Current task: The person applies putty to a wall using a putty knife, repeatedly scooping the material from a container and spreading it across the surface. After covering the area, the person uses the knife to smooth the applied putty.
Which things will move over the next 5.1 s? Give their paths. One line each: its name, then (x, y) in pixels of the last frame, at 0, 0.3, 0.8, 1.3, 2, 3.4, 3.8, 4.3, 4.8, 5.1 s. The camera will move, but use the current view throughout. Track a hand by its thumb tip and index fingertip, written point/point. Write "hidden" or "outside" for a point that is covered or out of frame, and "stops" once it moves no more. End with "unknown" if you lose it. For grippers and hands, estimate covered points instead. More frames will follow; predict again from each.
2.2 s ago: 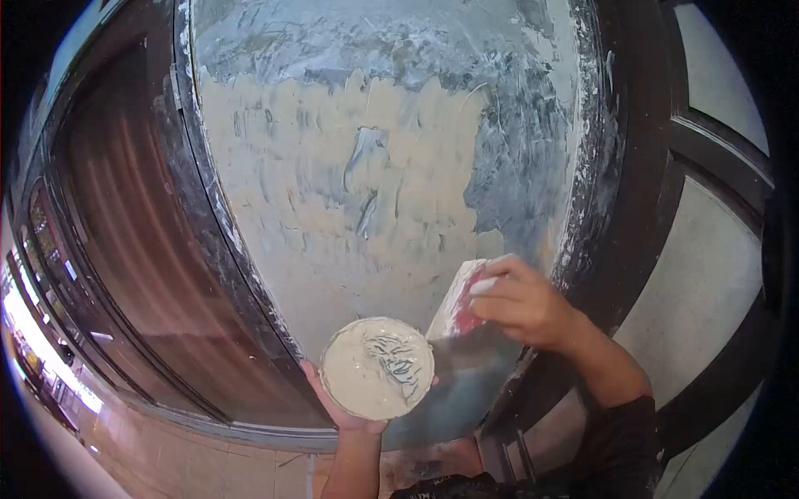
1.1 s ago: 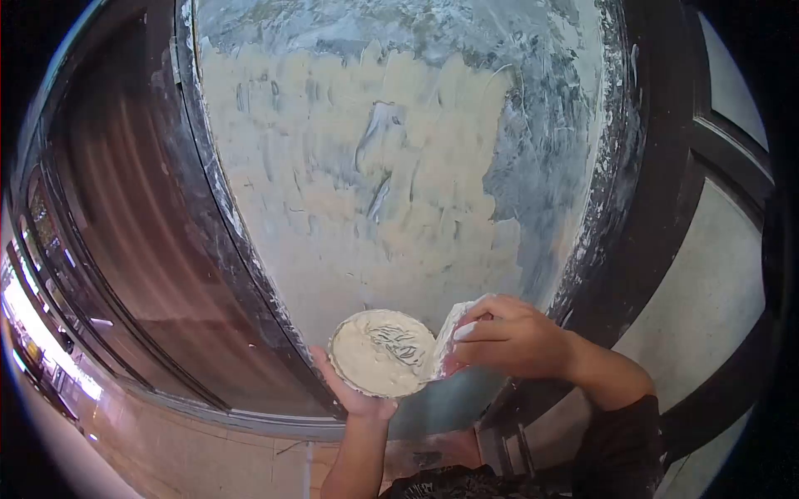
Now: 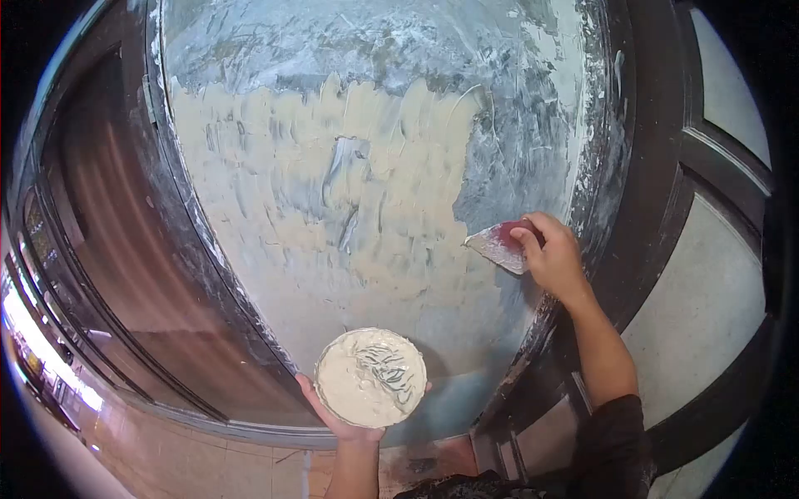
round container of cream putty: (371, 375) (368, 375) (366, 369) (362, 367) hidden (367, 363) (380, 367) (379, 380) (387, 387) (395, 389)
red putty knife: (503, 245) (501, 245) (506, 233) (511, 235) (502, 229) (457, 316) (461, 345) (451, 371) (458, 360) (472, 345)
right hand: (517, 229)/(523, 222) (514, 231)/(518, 225) (515, 215)/(520, 209) (517, 214)/(526, 215) (511, 215)/(513, 210) (492, 330)/(473, 331) (489, 370)/(469, 376) (474, 386)/(458, 391) (476, 377)/(459, 382) (494, 359)/(480, 359)

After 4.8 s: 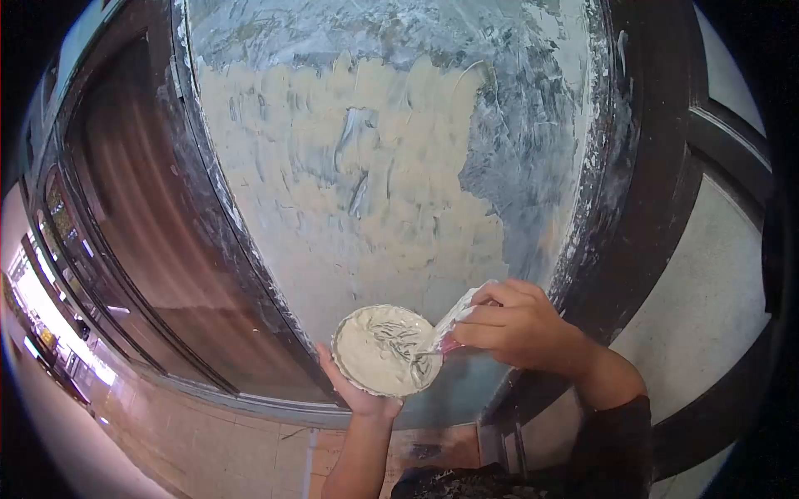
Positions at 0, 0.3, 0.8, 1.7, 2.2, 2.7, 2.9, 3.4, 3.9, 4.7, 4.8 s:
round container of cream putty: (387, 351) (393, 353) (398, 354) (406, 355) (402, 356) (399, 360) (396, 364) (395, 366) stops
red putty knife: (454, 322) (469, 308) (513, 184) (502, 173) (507, 151) (509, 154) (495, 177) (499, 158) (505, 153) (505, 170) (511, 142)
right hand: (472, 341)/(454, 344) (491, 324)/(476, 322) (528, 164)/(529, 157) (513, 154)/(516, 149) (515, 129)/(516, 125) (517, 134)/(518, 132) (503, 159)/(506, 153) (506, 136)/(510, 135) (514, 129)/(516, 126) (505, 153)/(508, 148) (519, 121)/(522, 118)

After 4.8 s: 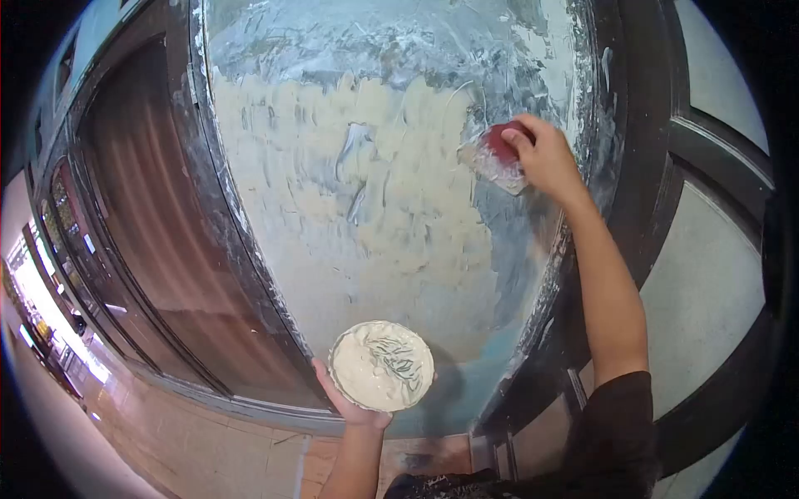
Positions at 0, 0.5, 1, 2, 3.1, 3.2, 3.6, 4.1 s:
round container of cream putty: (382, 367) (377, 368) (373, 372) (341, 388) (305, 425) (302, 426) (295, 426) (313, 429)
red putty knife: (498, 156) (499, 154) (499, 140) (417, 341) (377, 413) (368, 412) (325, 428) (334, 432)
left hand: (310, 363)/(364, 329) (307, 364)/(359, 331) (303, 367)/(360, 334) (282, 369)/(340, 347) (260, 411)/(301, 397) (254, 413)/(294, 397) (246, 415)/(286, 399) (265, 414)/(308, 402)
right hand: (505, 137)/(509, 134) (508, 130)/(509, 128) (507, 115)/(508, 114) (402, 322)/(405, 326) (393, 425)/(377, 416) (390, 427)/(374, 419) (351, 448)/(328, 440) (357, 447)/(333, 440)

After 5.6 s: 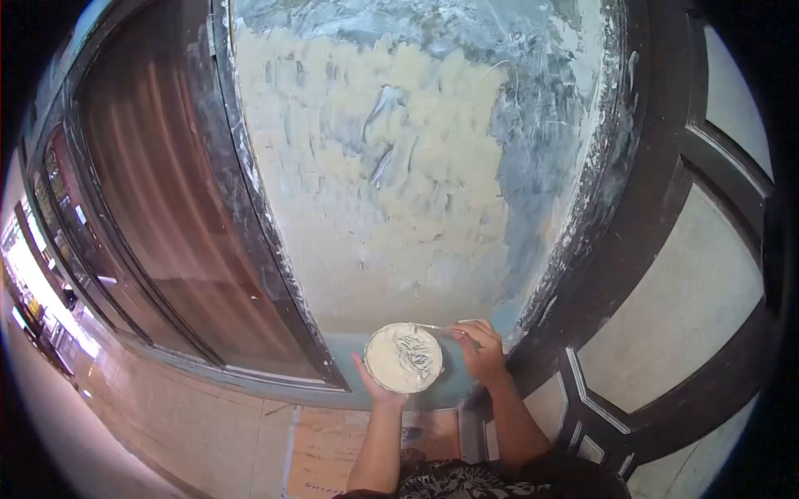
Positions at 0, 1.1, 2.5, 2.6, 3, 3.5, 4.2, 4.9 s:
red putty knife: (447, 329) (542, 189) (535, 152) (529, 165) (532, 162) (528, 169) (532, 128) (527, 172)
left hand: (351, 354)/(392, 332) (356, 337)/(398, 322) (343, 341)/(392, 324) (344, 344)/(390, 326) (341, 352)/(384, 326) (347, 363)/(388, 336) (349, 351)/(393, 323) (354, 347)/(399, 322)
right hand: (459, 333)/(454, 327) (560, 177)/(558, 176) (547, 136)/(546, 129) (540, 150)/(542, 145) (543, 144)/(545, 138) (535, 155)/(538, 147) (544, 113)/(546, 109) (533, 158)/(534, 152)

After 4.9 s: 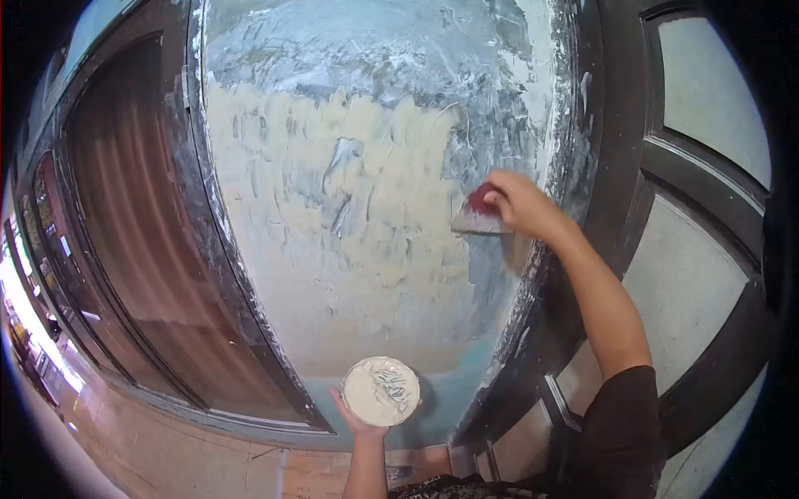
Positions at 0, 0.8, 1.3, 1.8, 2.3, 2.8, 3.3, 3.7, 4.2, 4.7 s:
round container of cream putty: (381, 392) (378, 393) (361, 364) (359, 363) (357, 362) (358, 375) stops
red putty knife: (482, 211) (498, 193) (413, 317) (401, 310) (413, 304) (491, 229) (487, 228) (490, 223) (499, 213) (506, 215)
left hand: (328, 389)/(370, 364) (324, 389)/(367, 362) (296, 362)/(346, 328) unknown
right hand: (487, 196)/(489, 190) (511, 177)/(513, 172) (435, 343)/(418, 346) (423, 355)/(409, 344) (430, 334)/(415, 323) (504, 214)/(506, 211) (500, 215)/(502, 209) (504, 208)/(507, 202) (513, 203)/(514, 198) (523, 200)/(525, 196)

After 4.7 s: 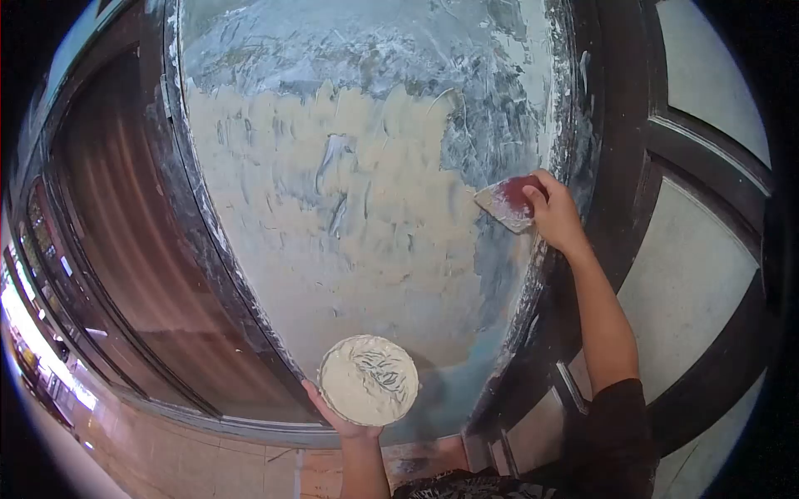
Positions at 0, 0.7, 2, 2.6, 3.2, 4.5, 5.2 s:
round container of cream putty: (368, 380) hidden (354, 389) (370, 384) (361, 399) (347, 397) (357, 406)
red putty knife: (509, 203) (502, 209) (486, 213) (427, 344) (429, 366) (387, 365) (437, 363)
right hand: (526, 187)/(528, 183) (514, 198)/(515, 192) (499, 202)/(499, 195) (416, 324)/(410, 324) (431, 350)/(427, 347) (396, 392)/(381, 385) (461, 371)/(450, 365)

